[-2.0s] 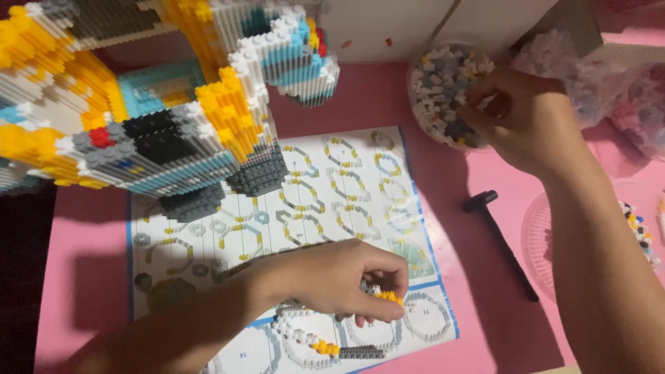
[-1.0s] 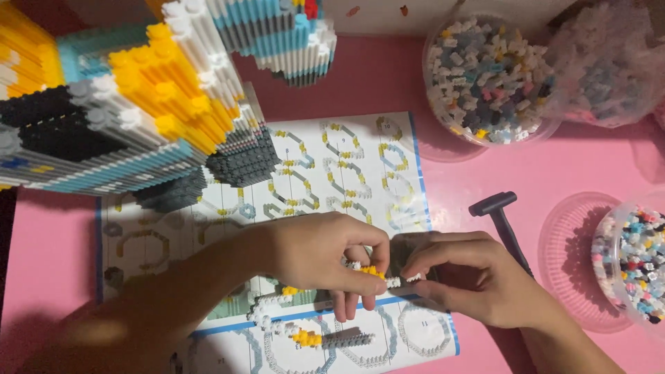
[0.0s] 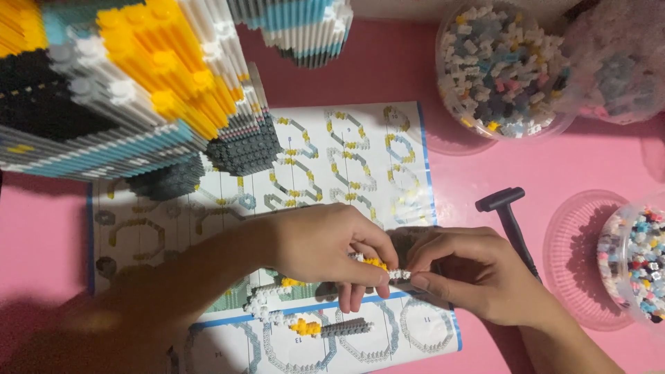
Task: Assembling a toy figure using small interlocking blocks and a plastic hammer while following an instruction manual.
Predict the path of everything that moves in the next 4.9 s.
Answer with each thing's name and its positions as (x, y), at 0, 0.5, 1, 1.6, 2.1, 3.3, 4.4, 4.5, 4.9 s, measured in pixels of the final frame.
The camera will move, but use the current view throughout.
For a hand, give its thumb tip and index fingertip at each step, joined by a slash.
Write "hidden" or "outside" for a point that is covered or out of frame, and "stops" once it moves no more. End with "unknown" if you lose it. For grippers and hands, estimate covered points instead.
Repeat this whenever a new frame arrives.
left hand: (386, 280)/(394, 281) (385, 281)/(393, 283) (379, 281)/(387, 290) (384, 285)/(388, 290) (388, 289)/(395, 288) (379, 287)/(385, 295) stops
right hand: (417, 280)/(413, 277) (414, 279)/(412, 278) (411, 278)/(413, 283) (408, 282)/(411, 286) (414, 284)/(414, 286) (410, 285)/(413, 288) (406, 290)/(414, 295) (407, 289)/(416, 294) (408, 292)/(419, 295)

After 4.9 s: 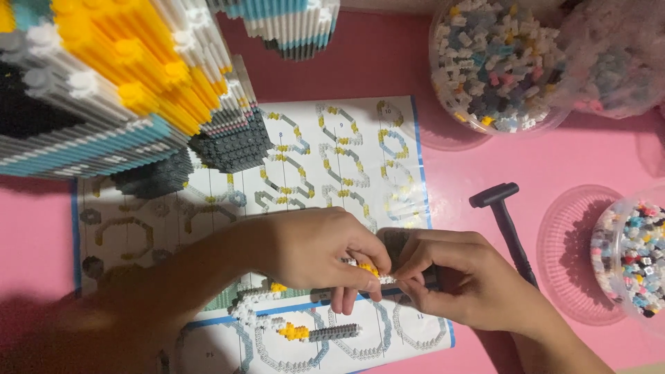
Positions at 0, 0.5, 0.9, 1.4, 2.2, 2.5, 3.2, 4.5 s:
curved white, yellow and gray block chain: (256, 313) (257, 312) (265, 326) (271, 333) (273, 326) (263, 331) (240, 339) (297, 328)
left hand: (378, 284)/(382, 289) (380, 285)/(381, 287) (386, 295)/(383, 290) (392, 305)/(386, 298) (404, 280)/(390, 290) (401, 289)/(386, 301) (386, 313)/(376, 318) (387, 235)/(380, 240)
right hand: (400, 287)/(411, 291) (398, 286)/(409, 287) (402, 279)/(398, 291) (398, 291)/(411, 301) (612, 238)/(580, 250) (635, 228)/(636, 223) (622, 226)/(622, 220) (403, 248)/(408, 242)

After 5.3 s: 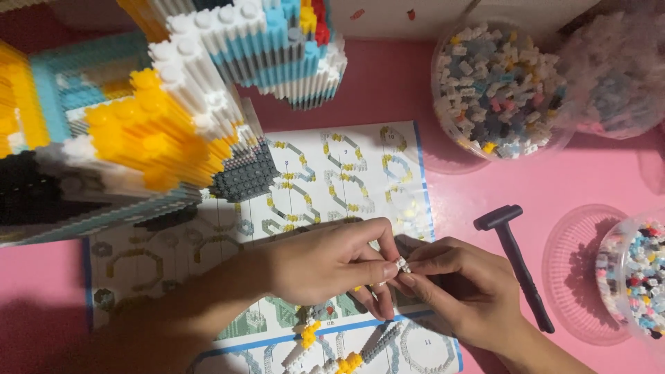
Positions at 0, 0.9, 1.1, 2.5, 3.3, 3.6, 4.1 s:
curved white, yellow and gray block chain: (308, 343) (303, 347) (282, 347) (274, 356) outside outside outside
left hand: (395, 270)/(386, 273) (401, 291)/(385, 287) (401, 318)/(377, 313) (391, 327)/(369, 316) (394, 323)/(388, 303) (392, 310)/(383, 301) (392, 315)/(379, 304)
right hand: (404, 283)/(414, 274) (402, 296)/(407, 286) (393, 326)/(406, 306) (404, 311)/(416, 317) (590, 304)/(574, 305) outside outside

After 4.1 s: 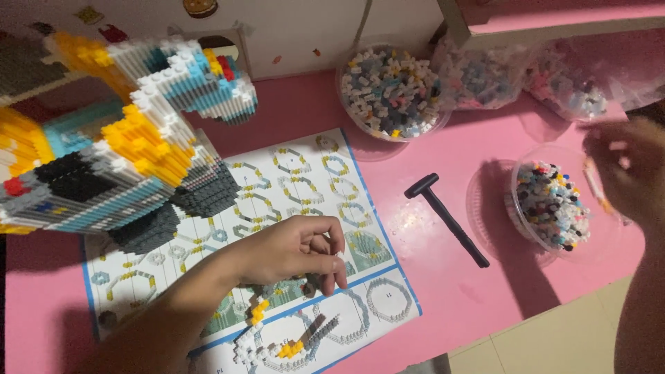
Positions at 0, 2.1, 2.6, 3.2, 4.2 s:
curved white, yellow and gray block chain: (257, 337) (239, 338) (243, 338) (256, 321) (258, 325)
small white block: hidden hidden (480, 131) hidden (356, 242)
left hand: (344, 266)/(333, 262) (334, 278)/(330, 271) (339, 273)/(335, 268) (345, 255)/(337, 254) (344, 252)/(336, 255)
right hand: (591, 132)/(582, 130) (552, 46)/(554, 34) (478, 140)/(491, 130) (367, 250)/(364, 258) (362, 252)/(360, 244)

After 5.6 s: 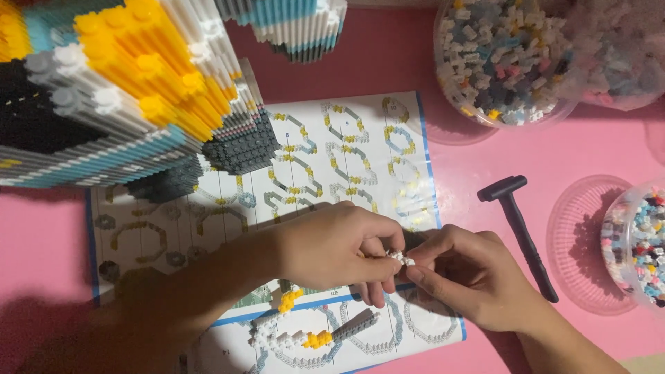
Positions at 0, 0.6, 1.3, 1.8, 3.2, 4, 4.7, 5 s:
curved white, yellow and gray block chain: (275, 324) (276, 325) (276, 325) (275, 325) (275, 329) (267, 335) (251, 333) (253, 328)
left hand: (400, 267)/(391, 276) (402, 269)/(391, 278) (403, 276)/(391, 287) (403, 277)/(396, 288) (403, 279)/(396, 284) (398, 284)/(389, 289) (393, 303)/(393, 305) (392, 284)/(392, 288)
right hand: (412, 270)/(417, 274) (413, 271)/(419, 275) (409, 273)/(419, 279) (409, 277)/(424, 280) (509, 255)/(489, 250) (624, 212)/(621, 215) (620, 269)/(613, 255) (439, 263)/(428, 251)

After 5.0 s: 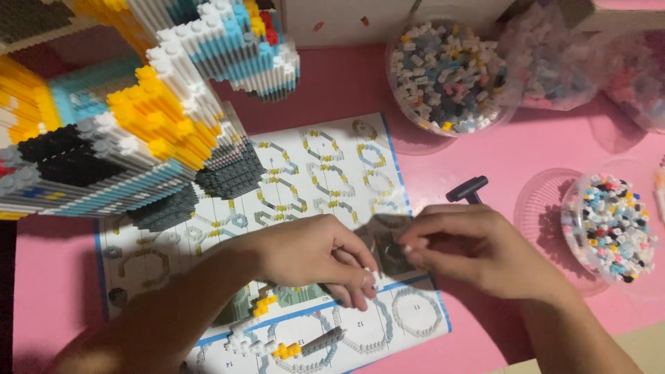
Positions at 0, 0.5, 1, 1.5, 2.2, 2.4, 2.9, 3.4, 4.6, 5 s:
curved white, yellow and gray block chain: (250, 332) (261, 324) (257, 327) (255, 327) (253, 328) (249, 328) stops
small white block: (407, 249) (390, 253) (380, 262) (379, 263) (375, 267) (374, 268) (374, 271) (374, 273) (373, 259) (386, 256)
left hand: (372, 280)/(376, 286) (373, 256)/(379, 261) (369, 261)/(378, 265) (368, 263)/(375, 271) (367, 264)/(374, 276) (363, 266)/(367, 282) (367, 271)/(358, 286) (368, 272)/(358, 289) (366, 261)/(367, 277) (366, 263)/(371, 275)
right hand: (410, 257)/(401, 248) (396, 262)/(391, 256) (388, 266)/(384, 266) (385, 268)/(383, 266) (381, 273)/(378, 270) (381, 275)/(380, 275) (379, 276)/(384, 278) (378, 282)/(388, 281) (386, 262)/(374, 263) (391, 264)/(387, 259)

